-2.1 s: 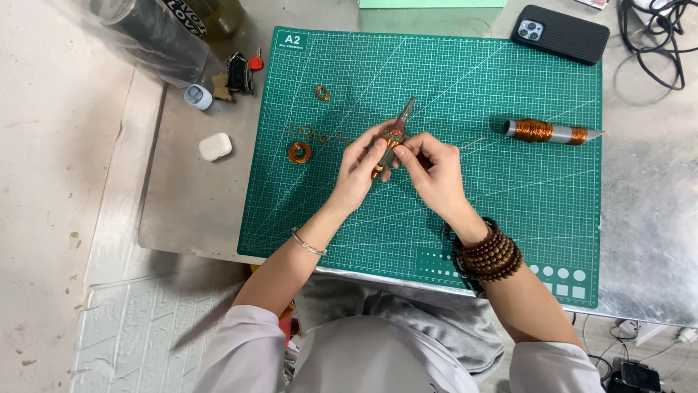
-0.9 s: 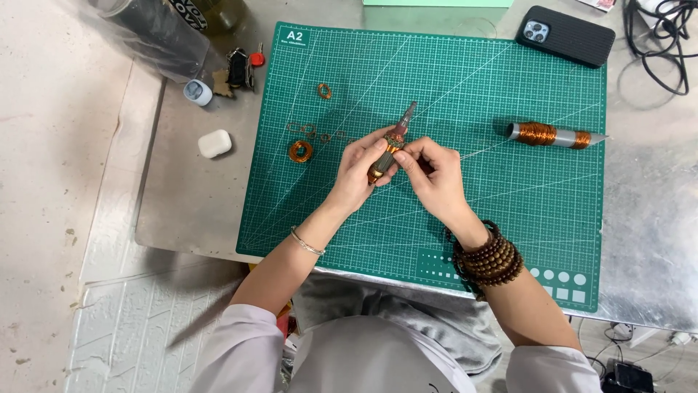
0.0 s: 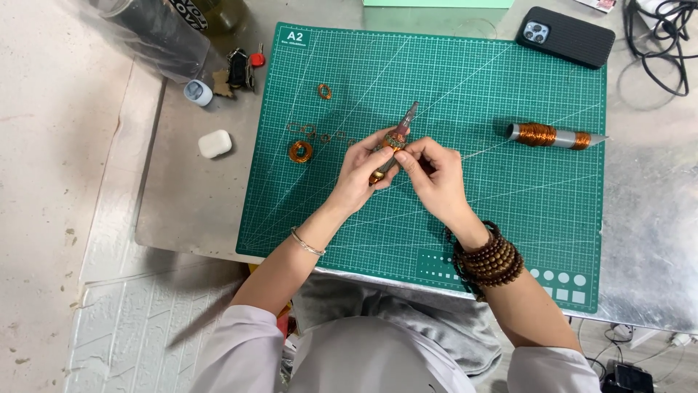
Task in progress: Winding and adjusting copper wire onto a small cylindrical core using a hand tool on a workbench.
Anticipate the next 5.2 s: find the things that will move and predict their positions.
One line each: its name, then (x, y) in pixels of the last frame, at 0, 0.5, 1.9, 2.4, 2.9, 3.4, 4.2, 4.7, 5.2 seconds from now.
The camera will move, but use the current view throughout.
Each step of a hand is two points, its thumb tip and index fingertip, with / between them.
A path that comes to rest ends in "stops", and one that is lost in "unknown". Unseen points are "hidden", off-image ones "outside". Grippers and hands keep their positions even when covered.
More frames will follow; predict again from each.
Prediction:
gray tube spool of copper wire: (556, 136) (556, 136) (546, 139) (542, 140) stops

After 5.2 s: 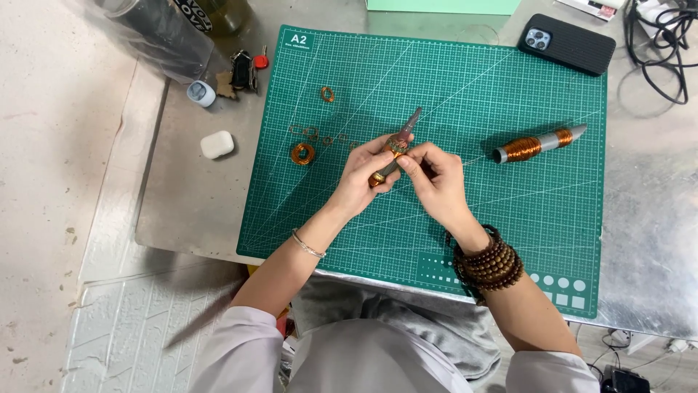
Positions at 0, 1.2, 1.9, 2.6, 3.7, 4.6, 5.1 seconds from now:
gray tube spool of copper wire: (540, 143) (534, 143) (519, 143) (514, 144) (518, 145) (504, 145) (501, 145)

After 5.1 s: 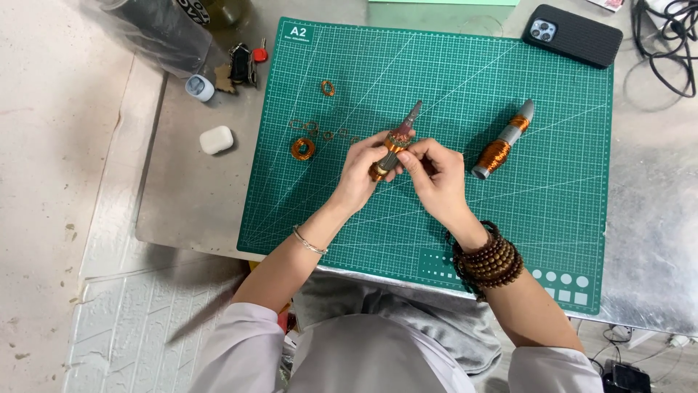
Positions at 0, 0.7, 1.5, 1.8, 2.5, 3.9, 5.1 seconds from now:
gray tube spool of copper wire: (505, 140) (495, 139) (487, 138) (489, 137) (485, 139) (481, 138) (464, 143)

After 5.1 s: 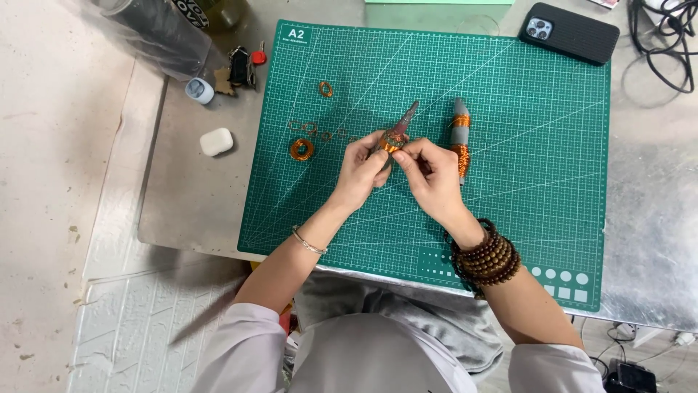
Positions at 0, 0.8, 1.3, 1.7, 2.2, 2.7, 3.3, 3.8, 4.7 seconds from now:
copper-wound motor armature with metal shaft: (390, 145) (391, 141) (393, 139) (392, 137) (391, 138) (399, 145) (389, 142) (377, 136) (394, 144)
left hand: (389, 152)/(404, 137) (388, 150)/(401, 130) (391, 146)/(405, 127) (389, 143)/(396, 118) (395, 148)/(398, 123) (403, 157)/(411, 131) (391, 151)/(400, 125) (383, 145)/(389, 118) (400, 156)/(404, 130)
right hand: (396, 151)/(397, 160) (396, 149)/(398, 159) (399, 148)/(401, 159) (401, 144)/(401, 146) (410, 152)/(412, 153) (421, 155)/(421, 157) (428, 147)/(431, 150) (431, 137)/(428, 113) (413, 162)/(413, 164)

